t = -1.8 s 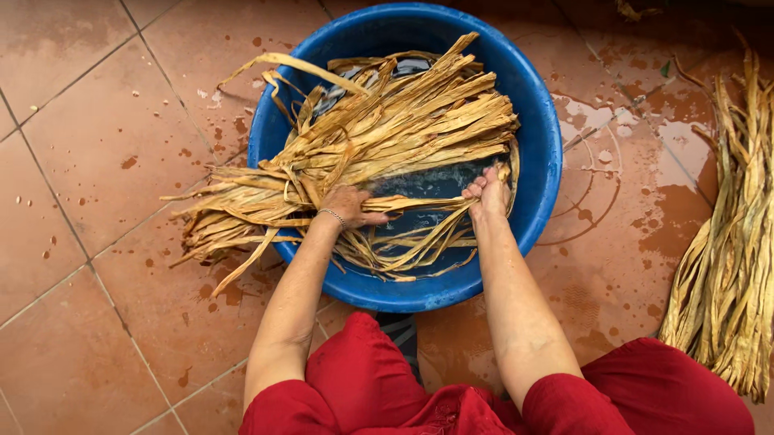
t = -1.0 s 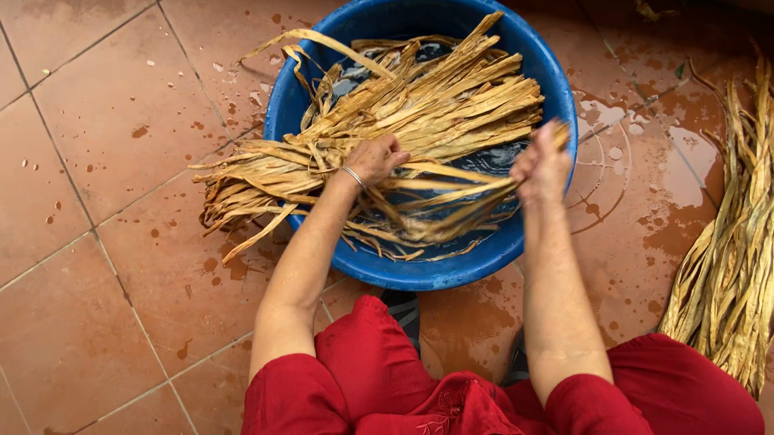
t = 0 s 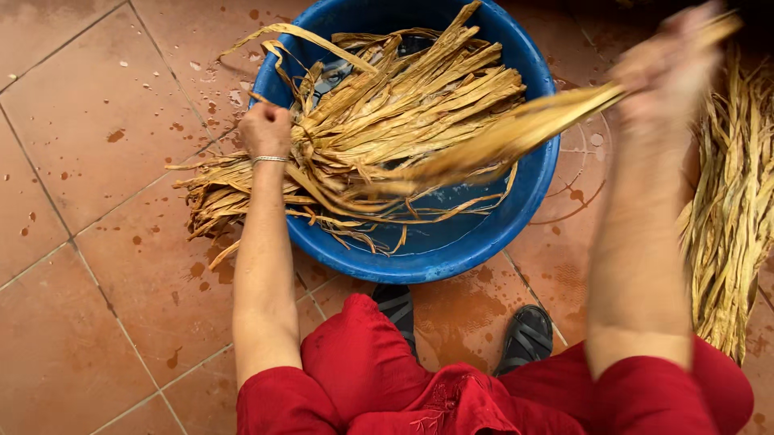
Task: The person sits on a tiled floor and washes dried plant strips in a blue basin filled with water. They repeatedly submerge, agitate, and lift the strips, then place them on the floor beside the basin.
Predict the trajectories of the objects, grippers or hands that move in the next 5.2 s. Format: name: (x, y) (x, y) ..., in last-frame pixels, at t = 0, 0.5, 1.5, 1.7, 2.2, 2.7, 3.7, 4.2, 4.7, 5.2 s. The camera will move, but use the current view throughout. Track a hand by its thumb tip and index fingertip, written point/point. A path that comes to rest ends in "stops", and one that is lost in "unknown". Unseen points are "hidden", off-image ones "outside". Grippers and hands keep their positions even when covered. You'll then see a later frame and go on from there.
small bunch of dried plant strips: (496, 143) (420, 232) (417, 232) (416, 231) (412, 229) (413, 227) (529, 102) (460, 157) (426, 198) (441, 195)
left hand: (280, 111)/(277, 113) (438, 202)/(439, 196) (445, 152)/(443, 166) (446, 152)/(438, 158) (406, 115)/(403, 129) (418, 136)/(419, 130) (413, 181)/(411, 175) (314, 113)/(304, 96) (425, 220)/(439, 192) (435, 197)/(441, 148)
right hand: (685, 24)/(657, 48) (481, 166)/(479, 172) (444, 164)/(445, 168) (439, 162)/(440, 170) (449, 162)/(448, 161) (464, 156)/(464, 159) outside (593, 37)/(579, 55) (475, 150)/(478, 149) (487, 128)/(482, 132)

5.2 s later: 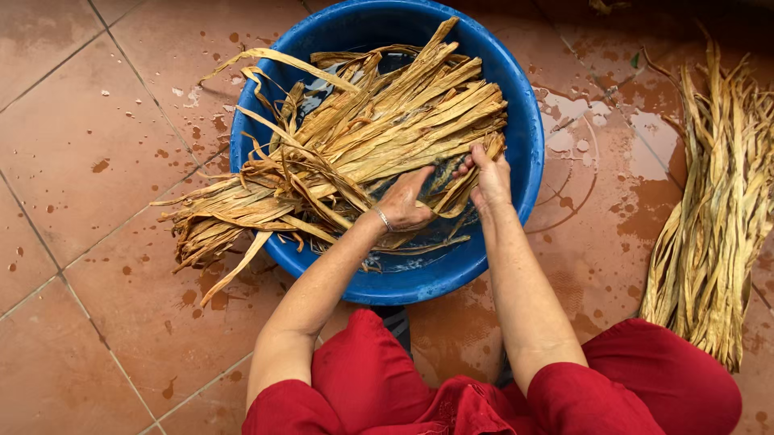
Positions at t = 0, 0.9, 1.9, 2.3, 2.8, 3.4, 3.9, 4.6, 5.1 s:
small bunch of dried plant strips: (435, 211) (484, 151) (451, 208) (445, 185) (450, 196) (441, 205) (414, 198) (408, 182) (436, 173)
left hand: (429, 214)/(432, 164) (391, 213)/(374, 191) (462, 193)/(445, 141) (453, 190)/(442, 192) (456, 203)/(441, 204) (463, 194)/(461, 204) (414, 211)/(406, 212) (425, 190)/(424, 187) (415, 205)/(409, 195)
right hand: (476, 143)/(472, 148) (624, 35)/(619, 41) (499, 103)/(495, 125) (486, 130)/(484, 134) (494, 134)/(493, 144) (524, 101)/(505, 125) (455, 183)/(449, 172) (440, 173)/(416, 159) (491, 144)/(494, 142)

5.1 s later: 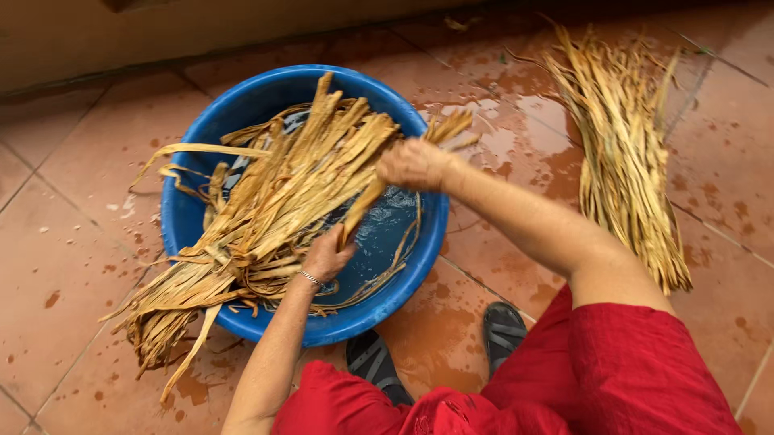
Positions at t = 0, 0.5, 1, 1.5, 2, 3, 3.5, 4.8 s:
large tied bundle of dried plant strips: (269, 217) (269, 217) (269, 217) (269, 217) (269, 217) (269, 217) (269, 217) (258, 203)
small bunch of dried plant strips: (360, 208) (470, 19) (651, 183) hidden hidden hidden hidden hidden
small bunch of dried plant strips: hidden hidden hidden hidden hidden (375, 214) (376, 243) (400, 222)
left hand: (354, 242)/(346, 234) (319, 238)/(317, 237) (330, 267)/(318, 246) (338, 282)/(356, 239) (357, 205)/(350, 192) (365, 228)/(360, 223) (357, 269)/(353, 265) (302, 208)/(296, 212)
right hand: (396, 169)/(398, 167) (716, 45)/(709, 44) (660, 218)/(666, 191) (626, 236)/(654, 211) (426, 191)/(427, 182) (383, 177)/(382, 178) (392, 181)/(391, 181) (379, 176)/(383, 176)

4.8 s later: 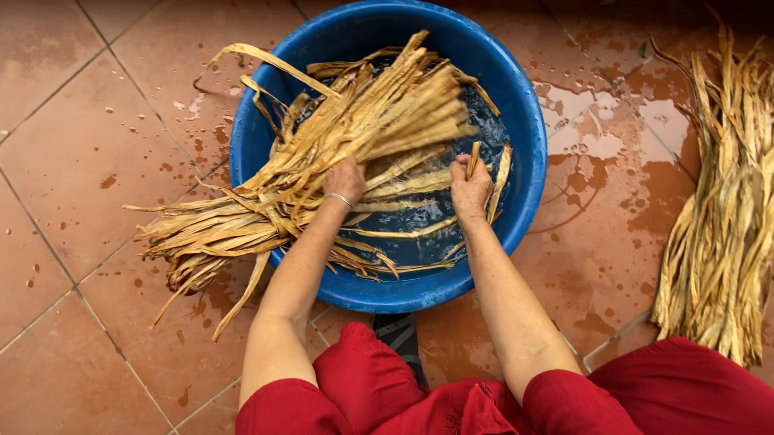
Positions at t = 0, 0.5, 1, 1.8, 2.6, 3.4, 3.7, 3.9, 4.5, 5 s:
small bunch of dried plant strips: (466, 211) (446, 222) (439, 194) (469, 163) (410, 212) (411, 242) (420, 242) (429, 238) (424, 229) (428, 220)
left hand: (366, 170)/(358, 172) (433, 228)/(428, 211) (434, 192)/(436, 189) (433, 195)/(429, 199) (267, 136)/(269, 142) (365, 220)/(350, 202) (399, 201)/(396, 190) (415, 206)/(415, 203) (391, 233)/(389, 232) (404, 205)/(406, 201)
right hand: (457, 156)/(461, 157) (473, 169)/(485, 158) (451, 165)/(446, 155) (568, 70)/(551, 76) (462, 173)/(473, 190) (425, 191)/(420, 196) (434, 192)/(433, 195) (446, 190)/(442, 187) (454, 182)/(445, 181) (477, 180)/(466, 186)

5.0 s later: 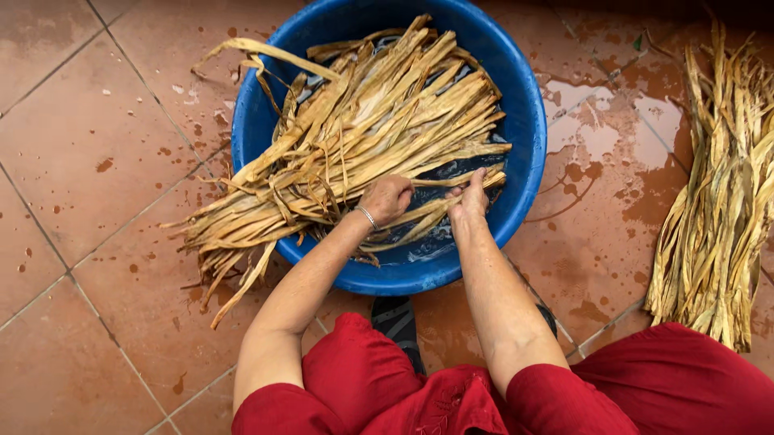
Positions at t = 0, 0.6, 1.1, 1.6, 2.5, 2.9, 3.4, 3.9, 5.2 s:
small bunch of dried plant strips: (429, 210) (441, 175) (457, 139) (479, 89) (432, 200) (424, 216) stops
left hand: (407, 193)/(408, 190) (394, 195)/(396, 173) (365, 207)/(372, 177) (434, 234)/(438, 223) (309, 81)/(318, 74) (379, 206)/(371, 208) (422, 207)/(412, 213) (413, 218)/(408, 219) (401, 190)/(399, 183)
right hand: (479, 172)/(467, 178) (538, 104)/(520, 113) unknown

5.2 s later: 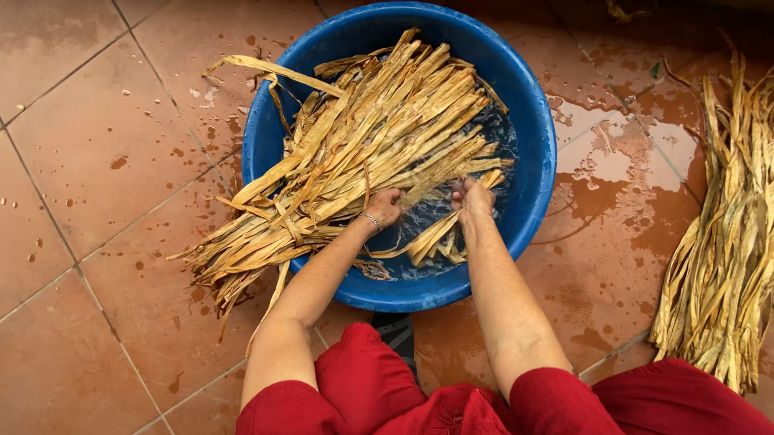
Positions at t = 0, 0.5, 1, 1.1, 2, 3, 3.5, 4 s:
small bunch of dried plant strips: (435, 234) (438, 231) (436, 230) (437, 227) (434, 220) (410, 189) (410, 194) (435, 218)
left hand: (408, 205)/(407, 198) (422, 208)/(425, 215) (432, 204)/(423, 201) (430, 204)/(421, 203) (422, 221)/(421, 216) (390, 153)/(415, 149) (387, 149)/(414, 149) (439, 166)/(441, 176)
right hand: (467, 176)/(463, 180) (459, 167)/(462, 174) (450, 172)/(452, 176) (457, 169)/(457, 173) (466, 163)/(459, 169) (408, 173)/(416, 146) (412, 162)/(409, 139) (460, 170)/(464, 163)

